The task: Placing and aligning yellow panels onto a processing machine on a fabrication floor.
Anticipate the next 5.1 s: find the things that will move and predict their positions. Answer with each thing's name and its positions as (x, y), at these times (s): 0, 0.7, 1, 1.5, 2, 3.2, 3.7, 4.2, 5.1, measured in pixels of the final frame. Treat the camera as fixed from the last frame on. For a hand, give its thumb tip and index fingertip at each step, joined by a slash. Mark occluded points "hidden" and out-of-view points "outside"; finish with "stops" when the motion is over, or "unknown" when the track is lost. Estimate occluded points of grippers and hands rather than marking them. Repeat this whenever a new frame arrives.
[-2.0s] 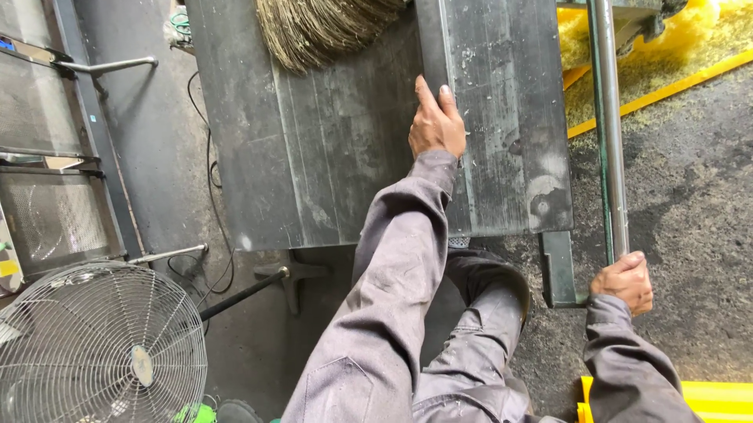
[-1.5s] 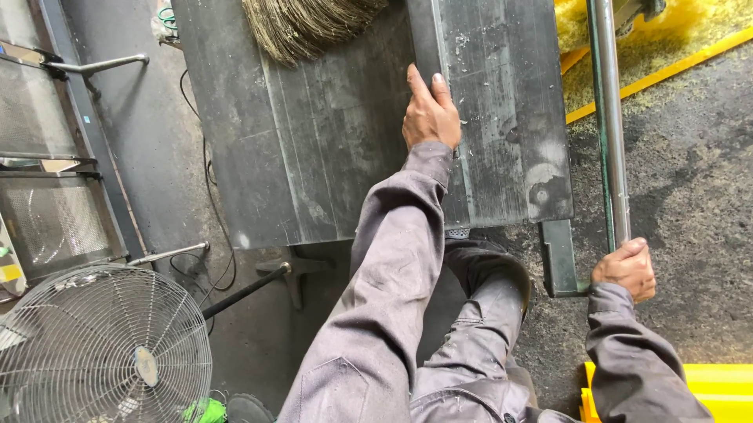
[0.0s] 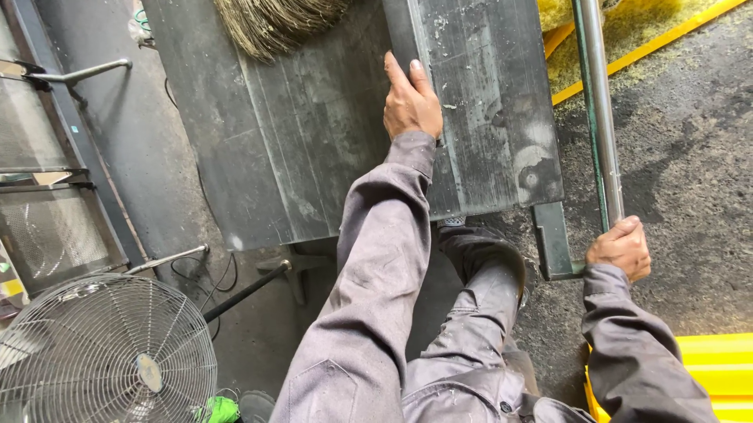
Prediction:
long yellow plastic strip: hidden hidden hidden hidden (426, 35) (436, 58) (444, 70) (467, 97) (534, 182)
large yellow plastic panel: hidden hidden hidden hidden (484, 20) (584, 47) (610, 69) (645, 97) (666, 186)
left hand: (414, 62)/(387, 51) (412, 66)/(383, 56) (409, 66)/(380, 57) (410, 67)/(380, 58) (397, 82)/(366, 74) (410, 80)/(381, 69) (414, 77)/(384, 65) (418, 80)/(387, 69) (571, 63)/(553, 41)
right hand: (633, 219)/(619, 227) (642, 209)/(628, 221) (642, 206)/(628, 217) (642, 205)/(629, 216) (635, 204)/(627, 213) (447, 56)/(462, 18) (450, 97)/(467, 47) (474, 154)/(487, 107) (523, 255)/(540, 217)

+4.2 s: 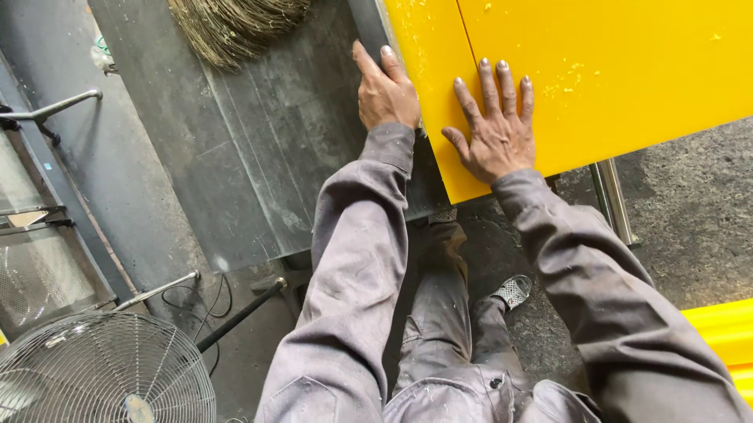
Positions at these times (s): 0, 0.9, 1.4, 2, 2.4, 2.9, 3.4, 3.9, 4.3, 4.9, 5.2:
long yellow plastic strip: (435, 65) (502, 157) (498, 177) (510, 305) (483, 332) (584, 323) (604, 354) (620, 306) (632, 320) (625, 324) (642, 325)
large yellow plastic panel: (618, 71) (640, 166) outside stops
left hand: (386, 49)/(354, 38) (544, 37)/(526, 14) (544, 85)/(513, 41) (512, 271)/(470, 250) (450, 276)/(456, 262) (646, 378)/(640, 363) (617, 334)/(602, 318) (558, 308)/(547, 292) (583, 318)/(585, 296) (618, 354)/(610, 334) (564, 334)/(556, 314)
right hand: (446, 129)/(459, 79) (498, 237)/(515, 198) (566, 342)/(605, 338) unknown

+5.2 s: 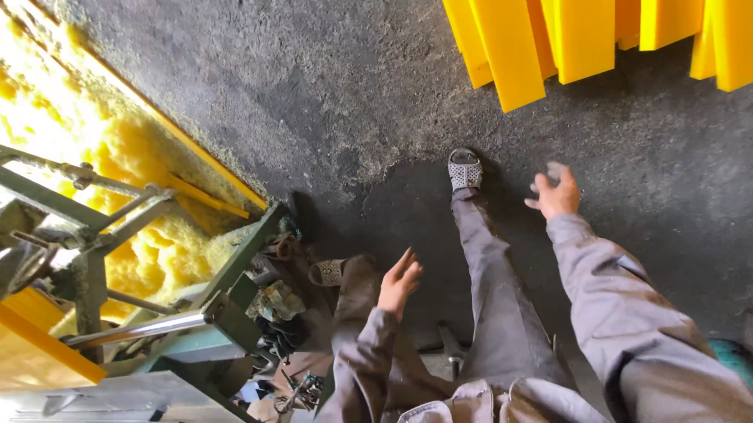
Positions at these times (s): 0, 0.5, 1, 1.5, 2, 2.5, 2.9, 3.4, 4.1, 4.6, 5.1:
left hand: (416, 263)/(411, 247) (362, 396)/(347, 380) outside (165, 418)/outside (164, 412)/(175, 420) (158, 415)/(173, 420) (159, 417)/(175, 422) (157, 420)/outside (159, 422)/outside stops
right hand: (537, 175)/(547, 161) (511, 191)/(513, 177) (230, 327)/(234, 308) (246, 327)/(249, 308) (242, 324)/(247, 307) (231, 311)/(234, 293) (222, 311)/(225, 293) (213, 301)/(216, 283) (209, 294)/(209, 275) (205, 298)/(206, 278) (200, 298)/(201, 278)

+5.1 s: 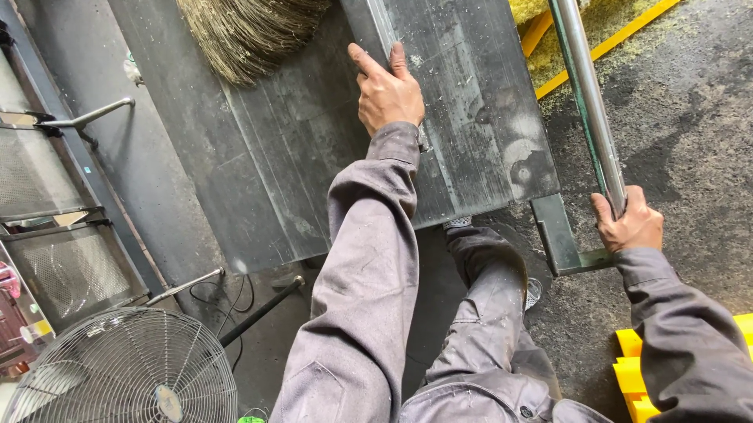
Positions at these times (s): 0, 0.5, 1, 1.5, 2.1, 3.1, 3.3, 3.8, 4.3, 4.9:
long yellow plastic strip: hidden hidden hidden hidden hidden (448, 38) (448, 38) (448, 38) (441, 64) (465, 128)
large yellow plastic panel: hidden hidden hidden hidden hidden (504, 39) (504, 39) (504, 39) (593, 101) (635, 214)
left hand: (396, 44)/(346, 42) (395, 44)/(344, 43) (395, 40)/(345, 38) (397, 40)/(346, 37) (400, 40)/(350, 38) (410, 37)/(358, 32) (415, 39)/(363, 33) (417, 53)/(365, 46) (417, 55)/(368, 44) (447, 84)/(395, 59)
right hand: (595, 195)/(618, 201) (596, 195)/(617, 201) (594, 193)/(615, 200) (604, 192)/(619, 198) (609, 190)/(623, 197) (615, 197)/(626, 209) (622, 200)/(631, 209) (590, 175)/(596, 164) (453, 103)/(473, 56) (463, 209)/(490, 164)

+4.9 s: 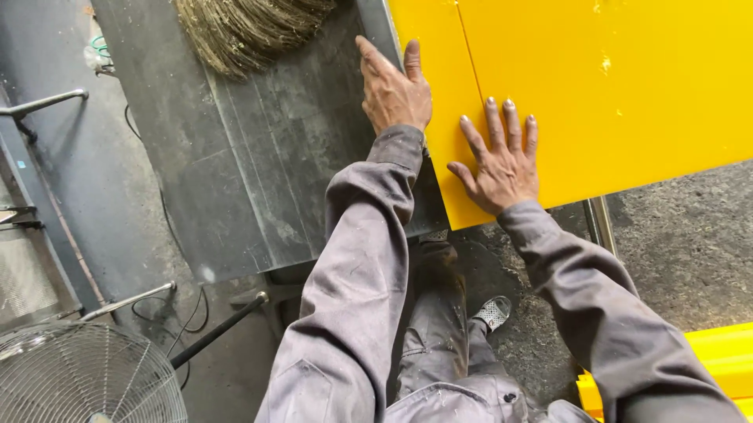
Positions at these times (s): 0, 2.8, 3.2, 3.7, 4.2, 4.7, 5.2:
long yellow plastic strip: (441, 71) (593, 282) (599, 310) (633, 276) (650, 272) hidden hidden
large yellow plastic panel: (618, 88) outside outside outside outside outside hidden
left hand: (411, 45)/(354, 38) (607, 344)/(600, 324) (608, 294)/(590, 282) (550, 255)/(540, 250) (477, 231)/(471, 225) (293, 224)/(266, 208) outside
right hand: (451, 166)/(464, 118) (392, 394)/(389, 384) (409, 345)/(406, 335) (523, 290)/(522, 285) (543, 309)/(548, 308) (675, 141)/(662, 137) (533, 75)/(529, 96)

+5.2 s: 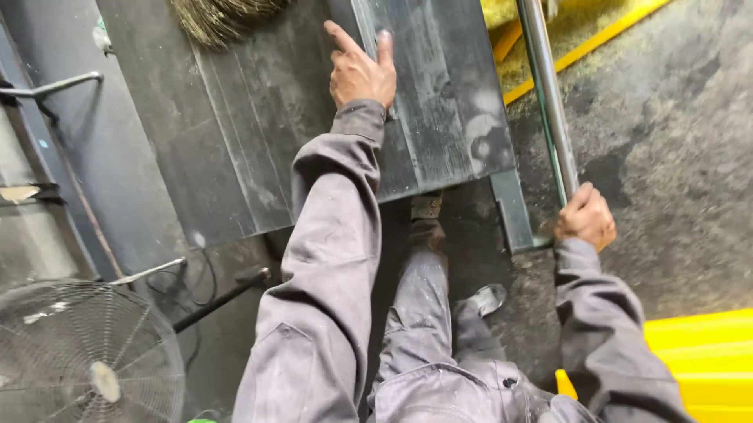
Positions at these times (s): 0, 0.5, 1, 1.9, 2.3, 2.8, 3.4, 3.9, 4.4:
left hand: (376, 30)/(316, 21) (397, 0)/outside outside outside/(354, 1) outside outside outside outside outside
right hand: (586, 186)/(580, 196) (579, 194)/(573, 207) (578, 186)/(570, 201) (582, 182)/(574, 200) (582, 181)/(573, 199) (584, 182)/(576, 199) (586, 179)/(575, 196) (587, 176)/(577, 193) (587, 170)/(579, 187)

